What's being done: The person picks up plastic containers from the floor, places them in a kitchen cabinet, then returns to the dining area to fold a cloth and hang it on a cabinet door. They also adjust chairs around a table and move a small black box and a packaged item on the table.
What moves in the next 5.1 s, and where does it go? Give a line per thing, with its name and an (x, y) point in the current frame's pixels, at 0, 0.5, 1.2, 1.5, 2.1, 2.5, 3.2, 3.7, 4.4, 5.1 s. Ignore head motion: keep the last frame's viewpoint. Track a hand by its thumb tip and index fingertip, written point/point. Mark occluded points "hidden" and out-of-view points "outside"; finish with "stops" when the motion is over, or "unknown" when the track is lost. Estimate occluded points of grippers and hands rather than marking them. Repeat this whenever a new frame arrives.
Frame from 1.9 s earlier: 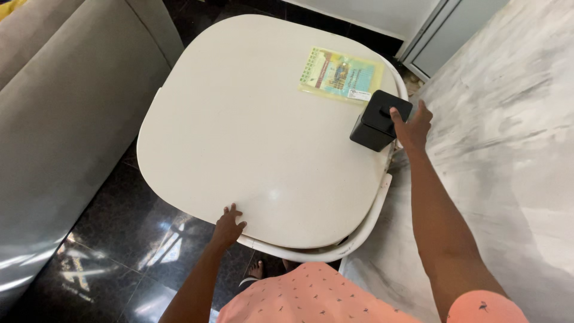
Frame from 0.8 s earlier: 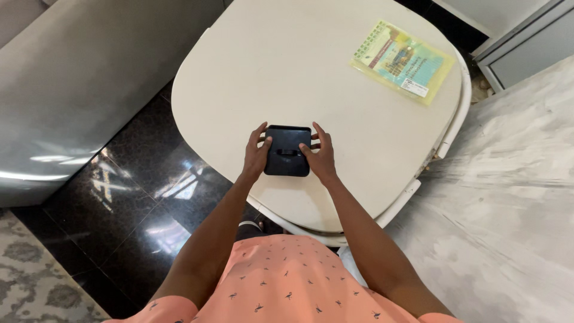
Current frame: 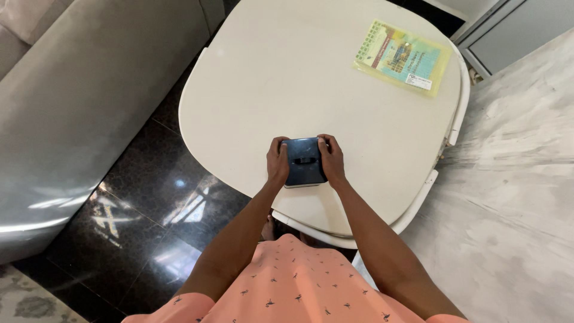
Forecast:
black square box with lid: (304, 161) (303, 163) (301, 157) (290, 157) (278, 156) (243, 131) (212, 106) stops
left hand: (284, 144)/(288, 141) (285, 140)/(288, 140) (286, 131)/(290, 132) (275, 139)/(270, 136) (286, 167)/(255, 143) (245, 137)/(215, 121) (223, 119)/(207, 105) (275, 184)/(275, 157) (270, 170)/(281, 150) (272, 169)/(281, 149)
right hand: (320, 140)/(317, 138) (318, 139)/(315, 141) (319, 134)/(315, 137) (313, 139)/(309, 142) (294, 148)/(299, 141) (273, 167)/(281, 157) (277, 188)/(280, 174) (303, 171)/(302, 165) (417, 77)/(445, 71) (405, 70)/(424, 76)

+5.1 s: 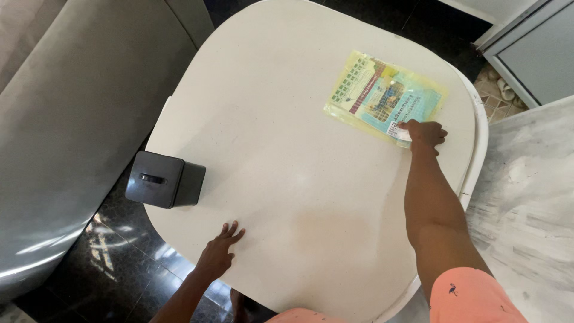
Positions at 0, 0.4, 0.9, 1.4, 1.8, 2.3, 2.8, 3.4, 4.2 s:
spiral book in yellow plastic sleeve: (386, 99) (383, 103) (334, 130) (261, 189) (254, 191) (240, 203) (237, 221) (296, 244) (330, 285)
left hand: (231, 257)/(244, 229) (229, 257)/(242, 231) (228, 255)/(241, 232) (239, 254)/(231, 226) (234, 269)/(233, 244) (209, 247)/(198, 222) (223, 227)/(213, 214) (277, 240)/(269, 223) (293, 268)/(294, 261)
right hand: (400, 125)/(425, 131) (386, 112)/(411, 76) (340, 130)/(367, 98) (272, 183)/(298, 164) (272, 189)/(289, 167) (259, 205)/(281, 192) (272, 224)/(280, 219) (334, 254)/(334, 256) (362, 292)/(375, 288)

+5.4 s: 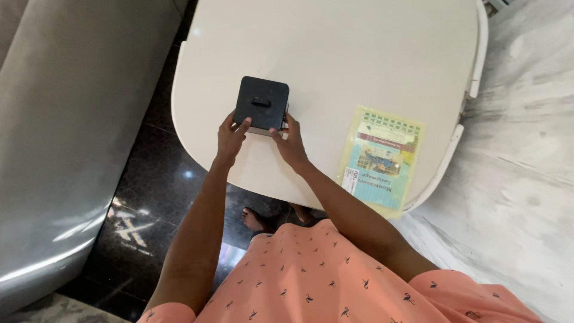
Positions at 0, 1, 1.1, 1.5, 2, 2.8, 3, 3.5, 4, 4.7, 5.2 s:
black square box with lid: (262, 105) (335, 62) (338, 48) (341, 36) (338, 39) (338, 39) (338, 39) hidden hidden hidden hidden
left hand: (250, 120)/(242, 111) (277, 183)/(273, 162) (276, 182)/(273, 162) (274, 183)/(273, 163) (269, 179)/(268, 164) (146, 221)/(141, 212) (107, 242)/(102, 235) outside outside outside outside
right hand: (270, 130)/(284, 110) (349, 75)/(353, 83) (349, 63)/(355, 71) (351, 49)/(357, 58) (305, 136)/(312, 116) (214, 178)/(212, 165) (167, 186)/(162, 178) (69, 117)/(71, 109) outside outside outside

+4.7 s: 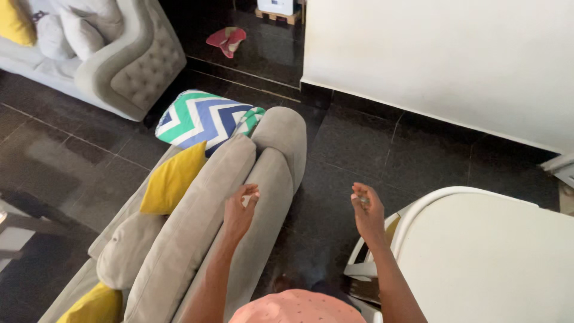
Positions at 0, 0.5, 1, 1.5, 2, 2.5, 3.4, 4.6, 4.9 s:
left hand: (258, 193)/(256, 186) (303, 102)/(300, 98) (299, 49)/(295, 48) (273, 4)/(275, 11) outside outside outside outside outside
right hand: (353, 194)/(354, 185) (383, 105)/(383, 103) (359, 31)/(357, 31) outside outside outside outside outside outside

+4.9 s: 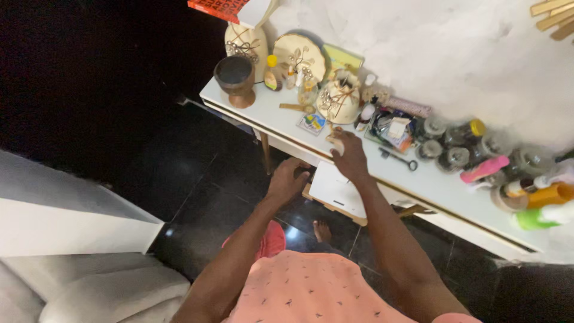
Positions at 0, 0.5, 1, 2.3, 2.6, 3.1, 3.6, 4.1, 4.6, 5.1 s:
small beige ornament: (335, 138) (334, 143) (333, 137) (313, 117) stops
left hand: (306, 176)/(305, 167) (327, 135)/(323, 113) (322, 128)/(320, 118) (317, 126)/(307, 110) (315, 126)/(306, 112) (314, 125)/(305, 111) (315, 130)/(302, 125) (310, 128)/(301, 124) (303, 141)/(300, 136) (250, 94)/(227, 95)
right hand: (332, 152)/(336, 134) (344, 148)/(337, 139) (339, 136)/(337, 130) (329, 122)/(324, 110) (327, 121)/(323, 113) (332, 129)/(325, 112) (332, 139)/(330, 122) (331, 142)/(330, 124) (335, 140)/(332, 125) (334, 138)/(331, 124)

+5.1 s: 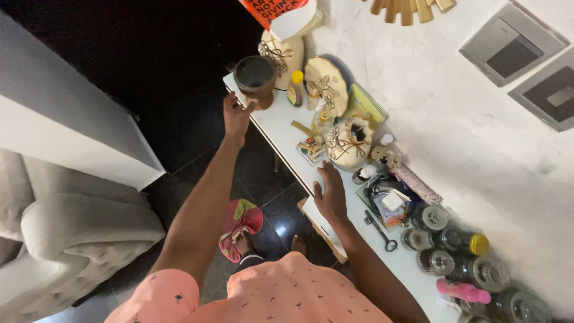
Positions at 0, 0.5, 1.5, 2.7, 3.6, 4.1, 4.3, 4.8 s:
left hand: (255, 102)/(235, 93) (289, 113)/(283, 104) (288, 125)/(288, 117) (351, 249)/(354, 235) outside outside outside outside
right hand: (315, 183)/(319, 168) (317, 180)/(319, 166) (320, 180)/(321, 167) (340, 266)/(345, 251) outside outside outside outside

